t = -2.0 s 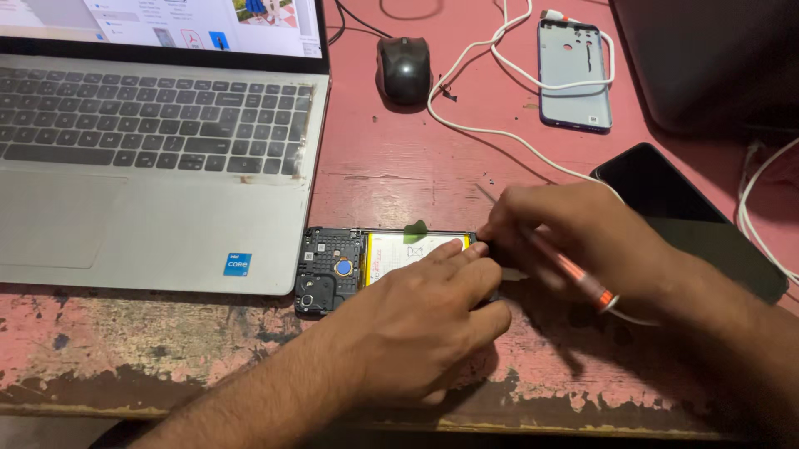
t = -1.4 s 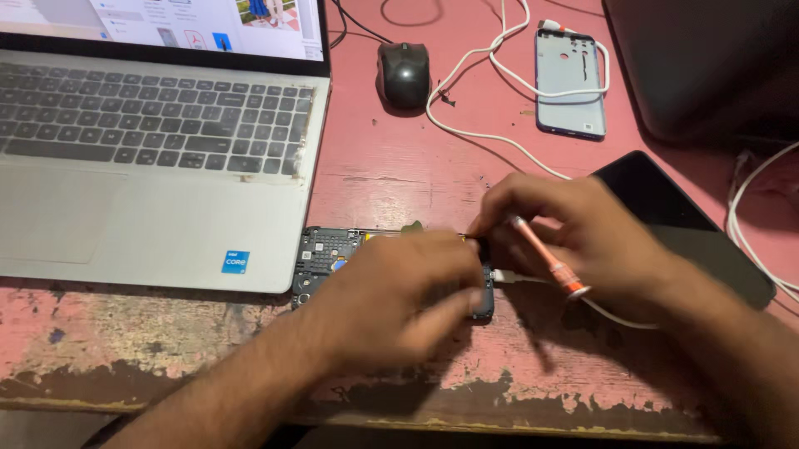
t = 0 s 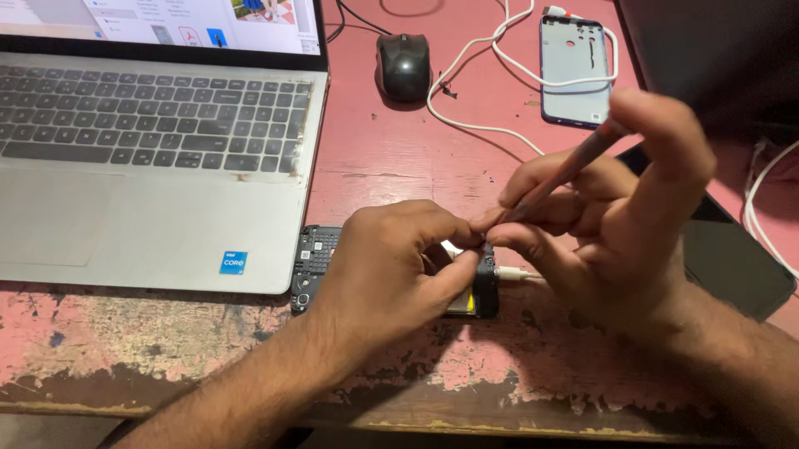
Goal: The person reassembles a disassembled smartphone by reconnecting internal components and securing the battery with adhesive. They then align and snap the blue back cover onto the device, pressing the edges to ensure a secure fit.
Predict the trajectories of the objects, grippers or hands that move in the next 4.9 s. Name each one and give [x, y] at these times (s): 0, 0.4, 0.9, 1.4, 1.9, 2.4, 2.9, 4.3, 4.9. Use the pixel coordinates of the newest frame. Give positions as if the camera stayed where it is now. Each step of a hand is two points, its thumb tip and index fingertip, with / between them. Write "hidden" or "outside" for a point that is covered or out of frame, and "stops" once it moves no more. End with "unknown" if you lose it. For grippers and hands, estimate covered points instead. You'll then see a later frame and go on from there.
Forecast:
orange precision screwdriver: [561, 173] [536, 184] [526, 162] [517, 182] [515, 215] [526, 210] [512, 211] [600, 125] [591, 133]
left hand: [473, 255]/[473, 244] [472, 247]/[468, 235] [455, 245]/[480, 222] [458, 248]/[476, 229] [454, 257]/[455, 204] [458, 187]/[454, 169] [480, 168]/[472, 170] [498, 193]/[479, 171] [492, 215]/[481, 191]
right hand: [495, 234]/[611, 103] [497, 222]/[574, 126] [493, 206]/[560, 113] [489, 225]/[543, 131] [502, 234]/[484, 143] [509, 227]/[492, 141] [495, 237]/[486, 132] [566, 130]/[641, 58] [557, 140]/[619, 60]

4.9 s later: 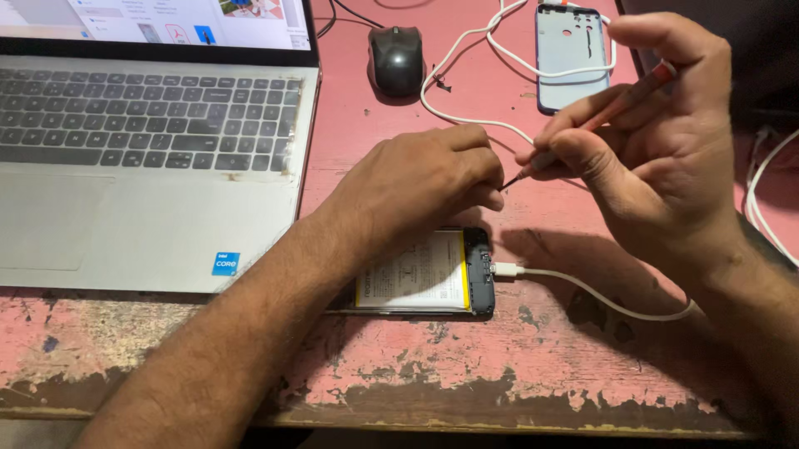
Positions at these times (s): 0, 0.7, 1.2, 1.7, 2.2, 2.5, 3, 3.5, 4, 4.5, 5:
orange precision screwdriver: [592, 125] [545, 172] [555, 181] [543, 229] [532, 274] [533, 276] [536, 280] [531, 286] [559, 221] [595, 108] [598, 112]
left hand: [493, 210]/[482, 185] [437, 220]/[481, 231] [456, 243]/[502, 261] [439, 265]/[500, 298] [435, 266]/[497, 298] [469, 266]/[510, 233] [468, 261]/[492, 197] [465, 176]/[461, 160] [478, 170]/[470, 164] [490, 145]/[479, 146] [489, 159]/[482, 167]
right hand: [557, 133]/[619, 50] [512, 192]/[553, 88] [525, 210]/[554, 102] [518, 263]/[531, 162] [503, 300]/[501, 266] [546, 329]/[510, 284] [549, 323]/[521, 236] [548, 309]/[506, 234] [539, 239]/[536, 119] [586, 104]/[636, 37] [584, 95]/[640, 42]

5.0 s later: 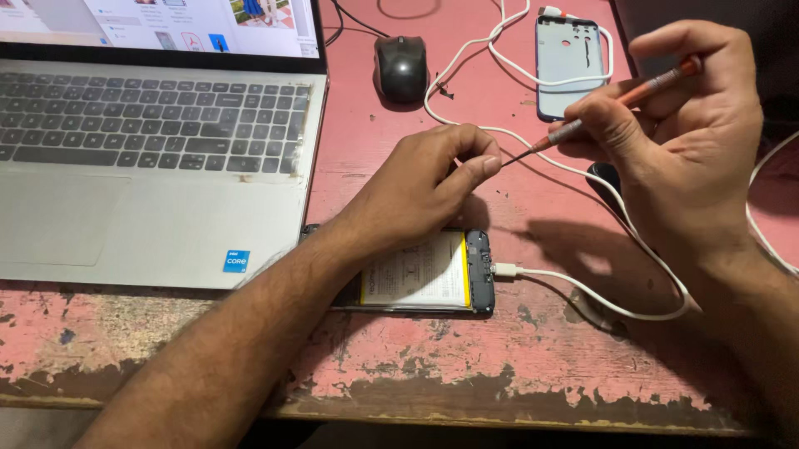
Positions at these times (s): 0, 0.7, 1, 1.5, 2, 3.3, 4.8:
orange precision screwdriver: [602, 115] [593, 143] [563, 179] [540, 199] [545, 196] [541, 190] [542, 189]
left hand: [495, 160]/[488, 169] [503, 214]/[501, 216] [480, 255]/[487, 243] [471, 263]/[475, 256] [472, 275]/[479, 258] [463, 264]/[475, 255] [465, 265]/[475, 256]
right hand: [587, 98]/[642, 48] [561, 156]/[618, 72] [514, 196]/[566, 113] [496, 221]/[535, 132] [505, 215]/[540, 125] [506, 208]/[536, 131] [510, 211]/[536, 131]

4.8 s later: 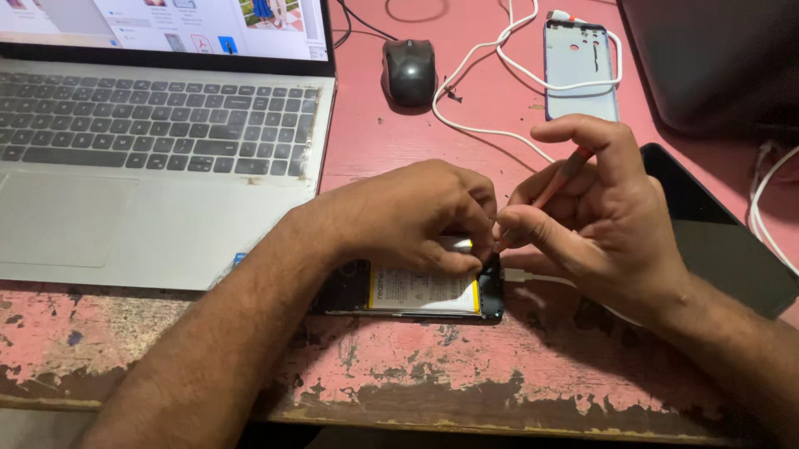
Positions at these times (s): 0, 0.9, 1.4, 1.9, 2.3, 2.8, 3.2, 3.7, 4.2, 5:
orange precision screwdriver: [547, 195] [555, 197] [550, 205] [545, 202] [543, 201] [538, 228] [520, 243] [520, 231] [506, 232] [514, 242]
left hand: [468, 270]/[479, 261] [472, 262]/[475, 248] [464, 263]/[466, 250] [463, 263]/[475, 253] [466, 265]/[478, 259] [462, 265]/[480, 258] [462, 265]/[474, 257] [469, 195]/[463, 176] [473, 184]/[465, 169] [478, 188]/[480, 134]
right hand: [514, 216]/[542, 136] [511, 220]/[564, 126] [507, 233]/[556, 131] [507, 232]/[556, 132] [509, 226]/[556, 128] [503, 251]/[527, 183] [491, 272]/[509, 199] [494, 245]/[492, 162] [493, 269]/[473, 189] [512, 267]/[477, 176]

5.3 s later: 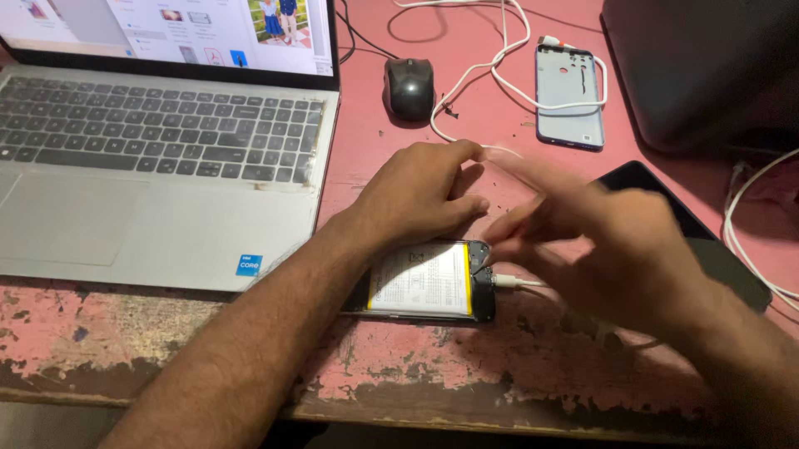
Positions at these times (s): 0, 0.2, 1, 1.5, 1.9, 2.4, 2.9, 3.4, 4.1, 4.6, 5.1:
orange precision screwdriver: [524, 229] [532, 215] [558, 167] [599, 132] [609, 134] [539, 174] [567, 151] [558, 149] [563, 150] [526, 182] [524, 183]
left hand: [480, 206]/[478, 156] [470, 198]/[471, 158] [513, 183]/[511, 182] [512, 202]/[512, 199] [512, 200]/[509, 194] [467, 228]/[473, 219] [467, 199]/[474, 193] [479, 210]/[475, 208] [482, 217]/[479, 197] [475, 242]/[477, 229] [458, 235]/[476, 226]
right hand: [503, 254]/[494, 148] [631, 111]/[619, 117] [527, 184]/[525, 174] [593, 146]/[655, 50] [585, 134]/[671, 61] [515, 193]/[562, 99] [544, 163]/[605, 72] [541, 157]/[593, 82] [532, 162]/[589, 91] [505, 196]/[551, 110] [496, 210]/[543, 111]

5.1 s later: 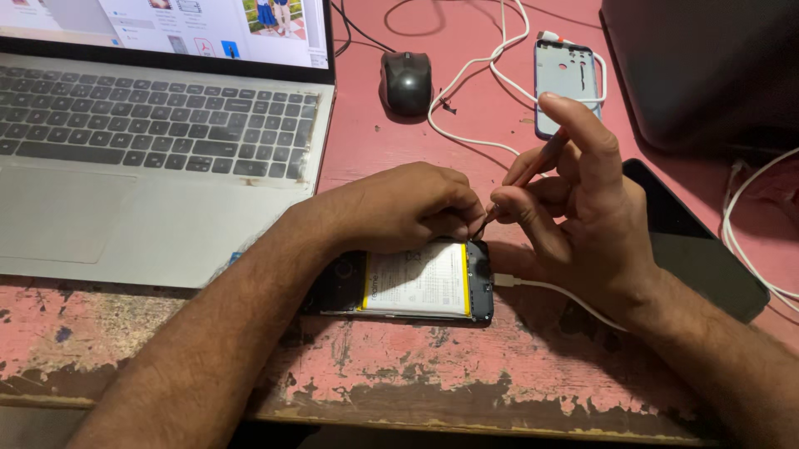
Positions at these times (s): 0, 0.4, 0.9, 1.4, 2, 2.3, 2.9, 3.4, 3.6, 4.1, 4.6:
orange precision screwdriver: [523, 180] [521, 182] [504, 202] [500, 206] [511, 194] [506, 200] [588, 145] [591, 141] [588, 147] [575, 163] [535, 247]
left hand: [454, 232]/[473, 223] [462, 237]/[472, 228] [466, 220]/[468, 205] [474, 186]/[466, 173] [492, 180]/[477, 164] [505, 181]/[481, 176] [477, 164]/[472, 119] [479, 212]/[510, 123] [483, 216]/[521, 122] [498, 181]/[498, 139] [461, 283]/[495, 228]
right hand: [494, 207]/[544, 105] [492, 214]/[540, 111] [497, 219]/[510, 142] [497, 229]/[483, 137] [487, 222]/[500, 109] [489, 229]/[495, 126] [568, 147]/[621, 64] [569, 137]/[634, 76] [558, 151]/[620, 87] [539, 172]/[602, 80] [502, 277]/[543, 170]

